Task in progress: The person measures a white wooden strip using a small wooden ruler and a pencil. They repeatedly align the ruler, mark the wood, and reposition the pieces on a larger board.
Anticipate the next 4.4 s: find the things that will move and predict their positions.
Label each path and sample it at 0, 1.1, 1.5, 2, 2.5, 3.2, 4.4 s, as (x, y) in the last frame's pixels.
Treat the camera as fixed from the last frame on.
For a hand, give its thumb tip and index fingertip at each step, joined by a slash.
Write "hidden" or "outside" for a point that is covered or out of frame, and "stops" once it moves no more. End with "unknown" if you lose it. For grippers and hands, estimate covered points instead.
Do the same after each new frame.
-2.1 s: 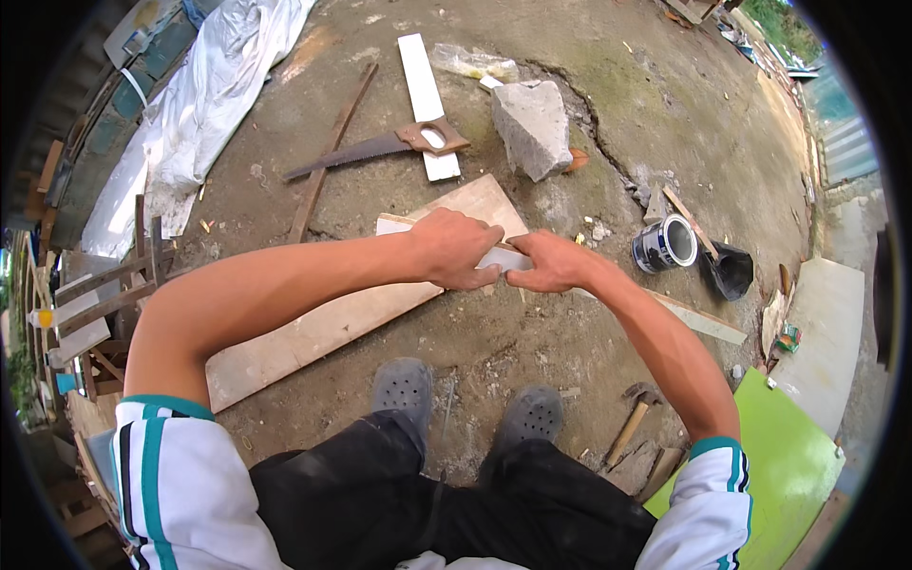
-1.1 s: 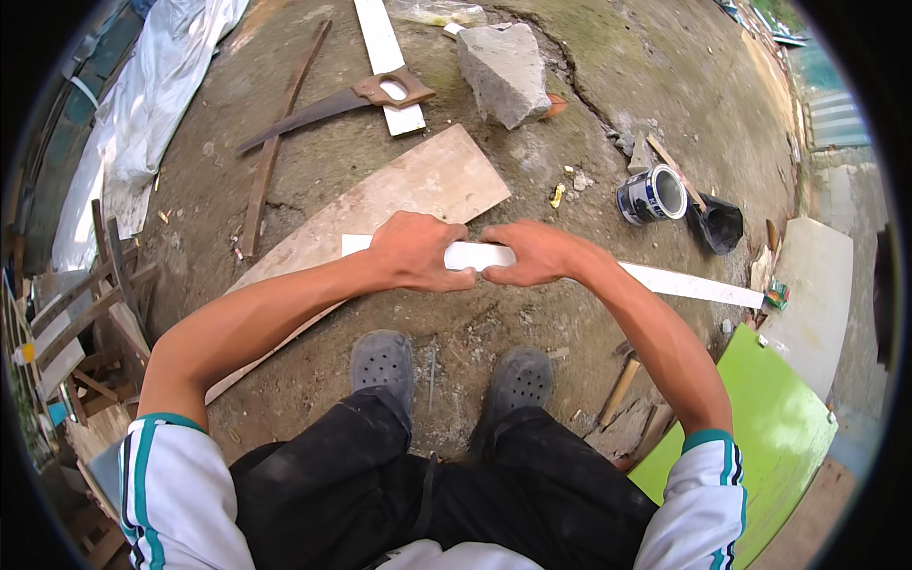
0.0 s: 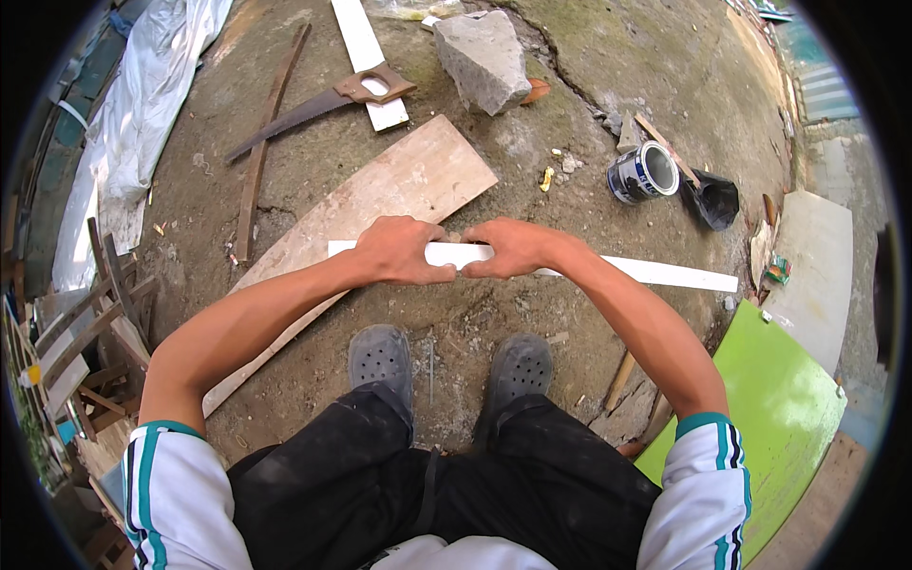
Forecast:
long white wooden strip: (539, 262) (542, 253) (587, 251) (599, 234) (605, 237) (633, 276) (593, 280)
left hand: (447, 275)/(433, 251) (430, 251)/(420, 231) (498, 247)/(482, 228) (515, 243)/(492, 227) (542, 243)/(514, 226) (545, 278)/(537, 250) (496, 266)/(490, 236)
right hand: (469, 278)/(474, 256) (663, 224)/(660, 227) (706, 221)/(704, 217) (696, 195)/(698, 199) (717, 197)/(715, 202) (586, 273)/(589, 266) (538, 254)/(544, 248)

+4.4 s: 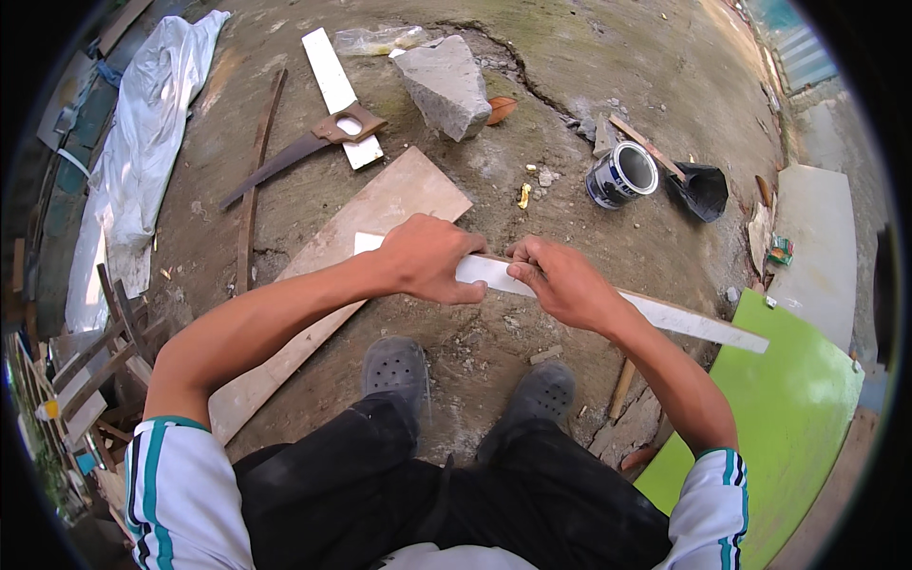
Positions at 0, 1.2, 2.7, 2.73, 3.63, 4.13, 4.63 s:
long white wooden strip: (570, 294) (499, 240) (515, 253) (515, 253) (505, 243) (507, 235) (542, 250)
left hand: (472, 290)/(466, 261) (408, 118)/(402, 150) (435, 147)/(419, 150) (435, 147)/(420, 150) (436, 149)/(421, 149) (431, 144)/(416, 138) (457, 242)/(459, 217)
right hand: (511, 274)/(518, 268) (483, 251)/(489, 250) (504, 206)/(505, 203) (505, 206)/(504, 203) (477, 224)/(494, 218) (475, 220)/(496, 218) (492, 250)/(499, 240)

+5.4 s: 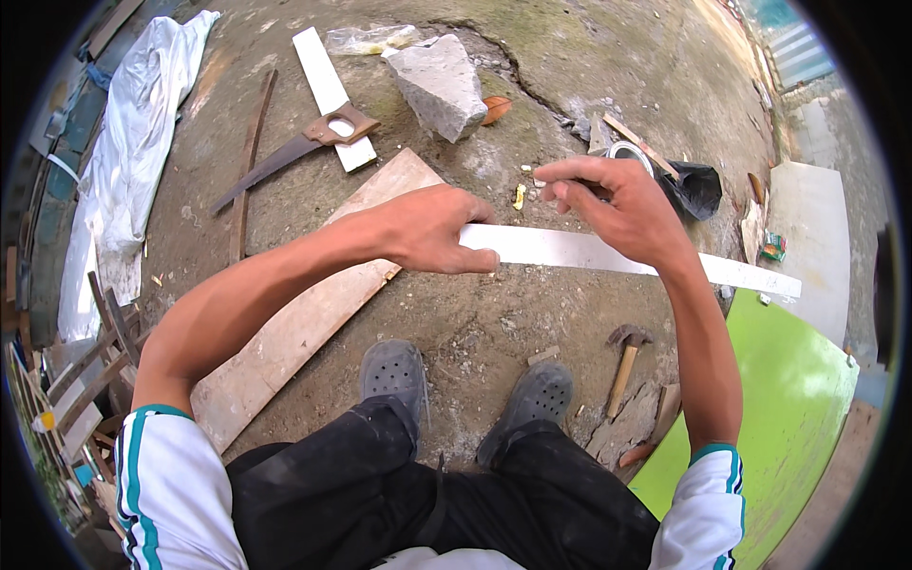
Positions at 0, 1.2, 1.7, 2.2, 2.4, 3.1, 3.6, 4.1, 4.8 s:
long white wooden strip: (570, 249) (589, 246) (590, 245) (594, 248) (597, 244) (595, 238) (590, 238) (593, 237) (586, 221)
left hand: (483, 264)/(475, 239) (493, 255)/(480, 236) (496, 253)/(484, 234) (493, 260)/(488, 236) (493, 261)/(493, 238) (492, 257)/(491, 232) (491, 257)/(489, 229) (495, 254)/(491, 226) (478, 238)/(483, 208)
right hand: (554, 197)/(535, 184) (523, 248)/(529, 242) (525, 234)/(535, 230) (538, 223)/(544, 220) (545, 241)/(551, 234) (538, 246)/(547, 239) (537, 236)/(547, 231) (536, 212)/(548, 211) (621, 172)/(625, 165)

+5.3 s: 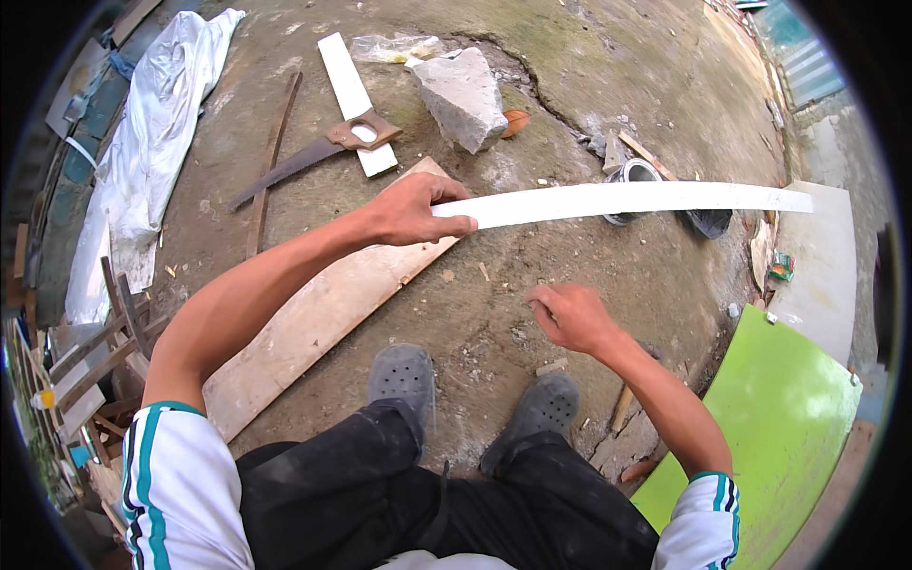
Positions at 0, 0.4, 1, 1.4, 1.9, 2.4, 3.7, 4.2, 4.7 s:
long white wooden strip: (573, 201) (549, 208) (519, 206) (484, 200) (458, 211) (404, 235) (424, 262) stops
left hand: (476, 227)/(467, 216) (459, 231)/(451, 223) (432, 230)/(426, 218) (391, 233)/(384, 224) (375, 260)/(368, 256) (315, 296)/(304, 280) (350, 334)/(336, 319) stops
right hand: (543, 307)/(538, 298) (555, 318)/(552, 314) (561, 314)/(558, 304) (585, 281)/(584, 270) (554, 317)/(552, 301) (552, 311)/(549, 299) (517, 211)/(515, 183) (492, 230)/(498, 195) (501, 224)/(496, 200)

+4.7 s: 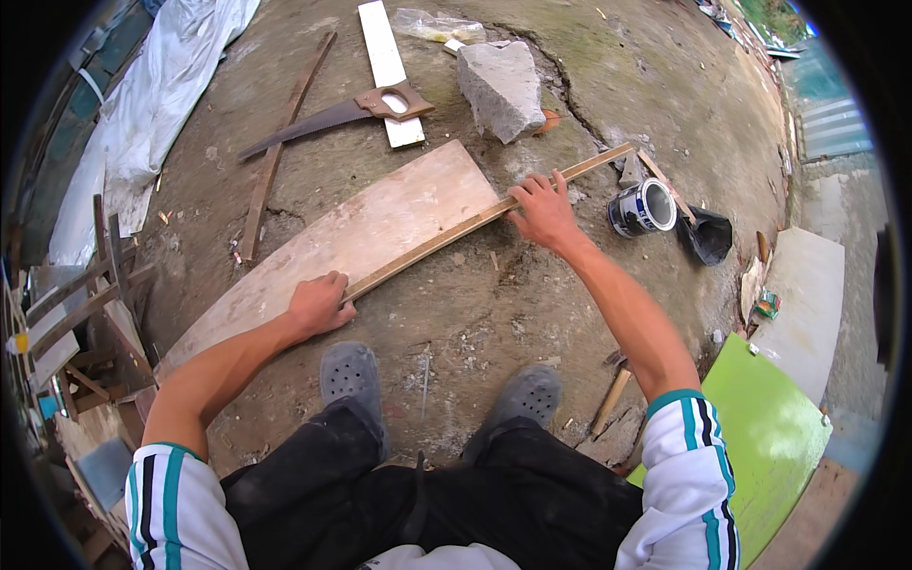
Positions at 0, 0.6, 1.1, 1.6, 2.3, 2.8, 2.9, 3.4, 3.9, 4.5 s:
long white wooden strip: (439, 239) (436, 240) (435, 240) (442, 234) (467, 222) (476, 213) (478, 210) (477, 215) (478, 215) (487, 214)
left hand: (348, 308)/(339, 288) (352, 305)/(341, 285) (353, 305)/(341, 286) (366, 296)/(352, 278) (397, 270)/(389, 256) (399, 261)/(394, 249) (402, 261)/(397, 247) (415, 259)/(407, 244) stops
right hand: (513, 216)/(512, 192) (513, 211)/(516, 187) (508, 213)/(510, 189) (524, 203)/(524, 181) (561, 180)/(559, 161) (569, 176)/(567, 160) (570, 173)/(569, 157) (573, 174)/(571, 156) (563, 184)/(566, 163) (505, 216)/(501, 198)

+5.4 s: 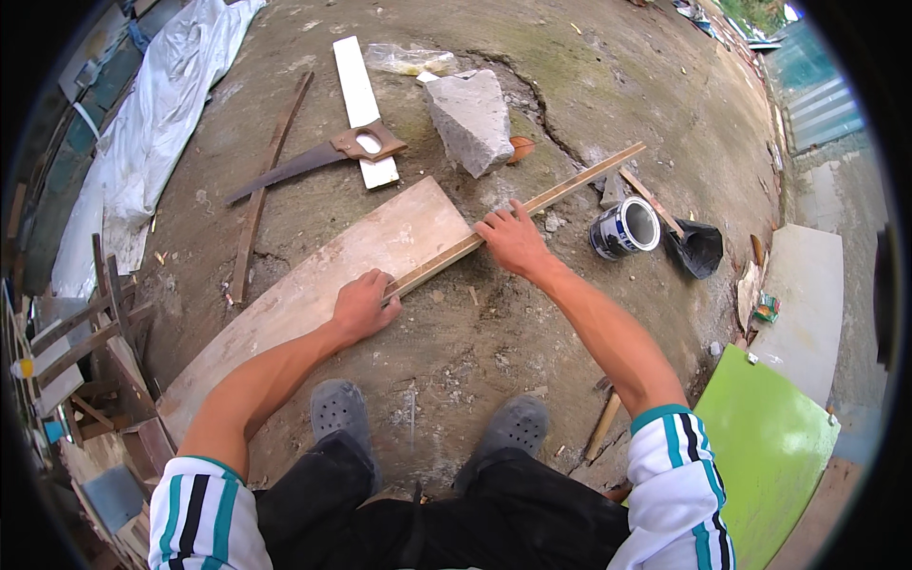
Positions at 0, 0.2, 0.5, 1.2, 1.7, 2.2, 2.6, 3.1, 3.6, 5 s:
long white wooden strip: (463, 247) (452, 232) (440, 94) (348, 68) (289, 145) (289, 182) (300, 175) (361, 144) (465, 197) (358, 275)
handsaw with wooden handle: (323, 154) (323, 154) (323, 154) (323, 154) (323, 154) (320, 162) (332, 176) (465, 274) (498, 309) (524, 314)
left hand: (393, 300)/(388, 283) (363, 286)/(359, 268) (216, 139)/(170, 118) (368, 82)/(359, 98) (278, 210)/(260, 213) (262, 244)/(242, 244) (271, 240)/(251, 241) (318, 214)/(294, 210) (409, 243)/(386, 224) (307, 312)/(292, 288)
right hand: (493, 240)/(480, 229) (480, 225)/(468, 216) (405, 107)/(417, 98) outside/(366, 9) (403, 176)/(416, 158) (388, 144)/(404, 133) (393, 181)/(397, 189) (542, 287)/(542, 289) (567, 328)/(580, 310) (663, 220)/(669, 214)

